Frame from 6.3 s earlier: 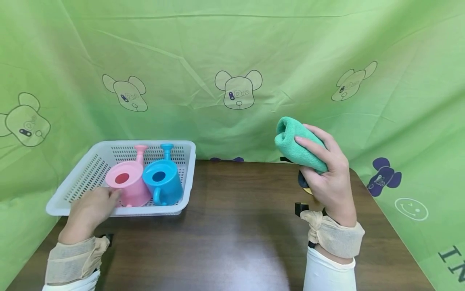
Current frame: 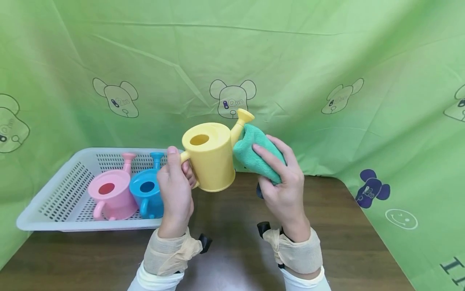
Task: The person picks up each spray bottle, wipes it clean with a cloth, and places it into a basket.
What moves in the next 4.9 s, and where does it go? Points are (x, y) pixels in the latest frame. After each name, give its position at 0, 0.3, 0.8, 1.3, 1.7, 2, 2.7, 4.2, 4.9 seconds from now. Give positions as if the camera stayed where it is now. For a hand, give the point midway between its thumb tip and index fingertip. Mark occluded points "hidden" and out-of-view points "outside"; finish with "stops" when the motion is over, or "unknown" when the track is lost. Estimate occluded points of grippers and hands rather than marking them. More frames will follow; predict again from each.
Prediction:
yellow watering can: (210, 157) (211, 157) (199, 150) (180, 141) (199, 149) (203, 150) (193, 138) (170, 142) (190, 157)
green cloth: (258, 152) (246, 155) (234, 161) (225, 167) (237, 156) (236, 155) (220, 165) (221, 166) (259, 150)
left hand: (183, 161) (187, 162) (177, 159) (155, 157) (176, 158) (188, 162) (192, 160) (138, 164) (148, 161)
right hand: (265, 161) (253, 163) (243, 168) (236, 174) (245, 164) (242, 165) (227, 173) (232, 174) (265, 156)

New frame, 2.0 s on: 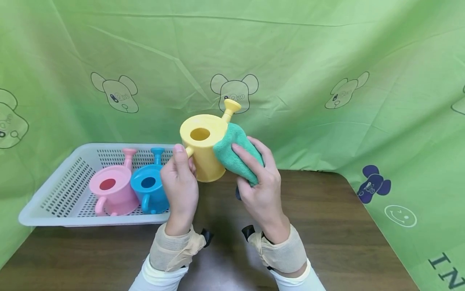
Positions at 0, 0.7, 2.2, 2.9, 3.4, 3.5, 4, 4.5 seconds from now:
yellow watering can: (204, 147) (194, 135) (170, 139) (191, 154) (198, 158) (199, 158) (195, 155) (186, 151)
green cloth: (238, 152) (221, 162) (223, 164) (261, 147) (259, 149) (258, 149) (248, 153) (238, 157)
left hand: (189, 159) (193, 158) (139, 162) (149, 158) (158, 161) (159, 161) (154, 162) (146, 162)
right hand: (244, 162) (228, 170) (233, 172) (267, 153) (265, 153) (264, 154) (254, 158) (245, 164)

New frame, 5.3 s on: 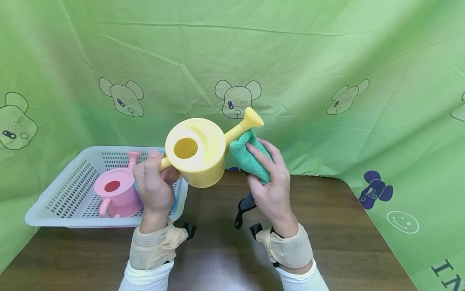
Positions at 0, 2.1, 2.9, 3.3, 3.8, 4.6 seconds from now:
yellow watering can: (197, 152) hidden (200, 175) (198, 174) (195, 171) (182, 153)
green cloth: (250, 155) (259, 155) (251, 152) (262, 149) (267, 150) (249, 158)
right hand: (256, 159) (261, 165) (261, 163) (267, 161) (271, 160) (259, 166)

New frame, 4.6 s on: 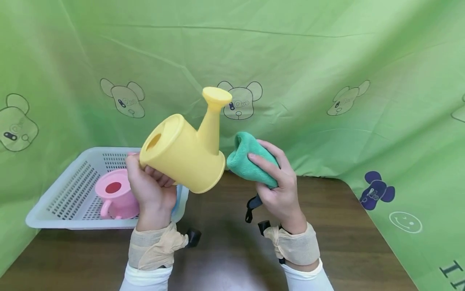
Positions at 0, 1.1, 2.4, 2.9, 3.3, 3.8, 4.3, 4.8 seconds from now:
yellow watering can: (184, 154) (198, 152) (168, 148) (170, 146) (173, 145) (184, 146) (189, 148) (198, 150)
green cloth: (251, 159) (254, 154) (227, 167) (224, 172) (227, 171) (239, 164) (249, 157) (245, 160)
left hand: (149, 168) (172, 166) (160, 162) (155, 164) (154, 165) (161, 164) (158, 167) (169, 169)
right hand: (261, 167) (260, 161) (233, 177) (229, 180) (232, 180) (246, 172) (256, 165) (253, 167)

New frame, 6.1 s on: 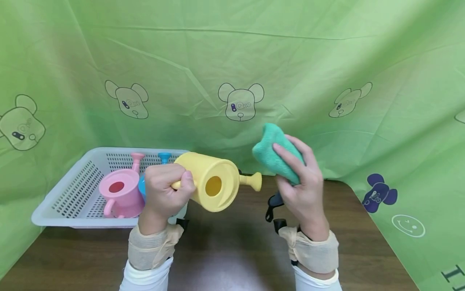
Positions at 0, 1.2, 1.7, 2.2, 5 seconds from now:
yellow watering can: (209, 181) (224, 220) (235, 229) (238, 227) hidden
green cloth: (277, 153) (253, 174) (248, 172) (251, 180) (288, 146)
left hand: (186, 185) (190, 201) (209, 210) (218, 206) unknown
right hand: (284, 160) (259, 182) (256, 179) (259, 188) (294, 152)

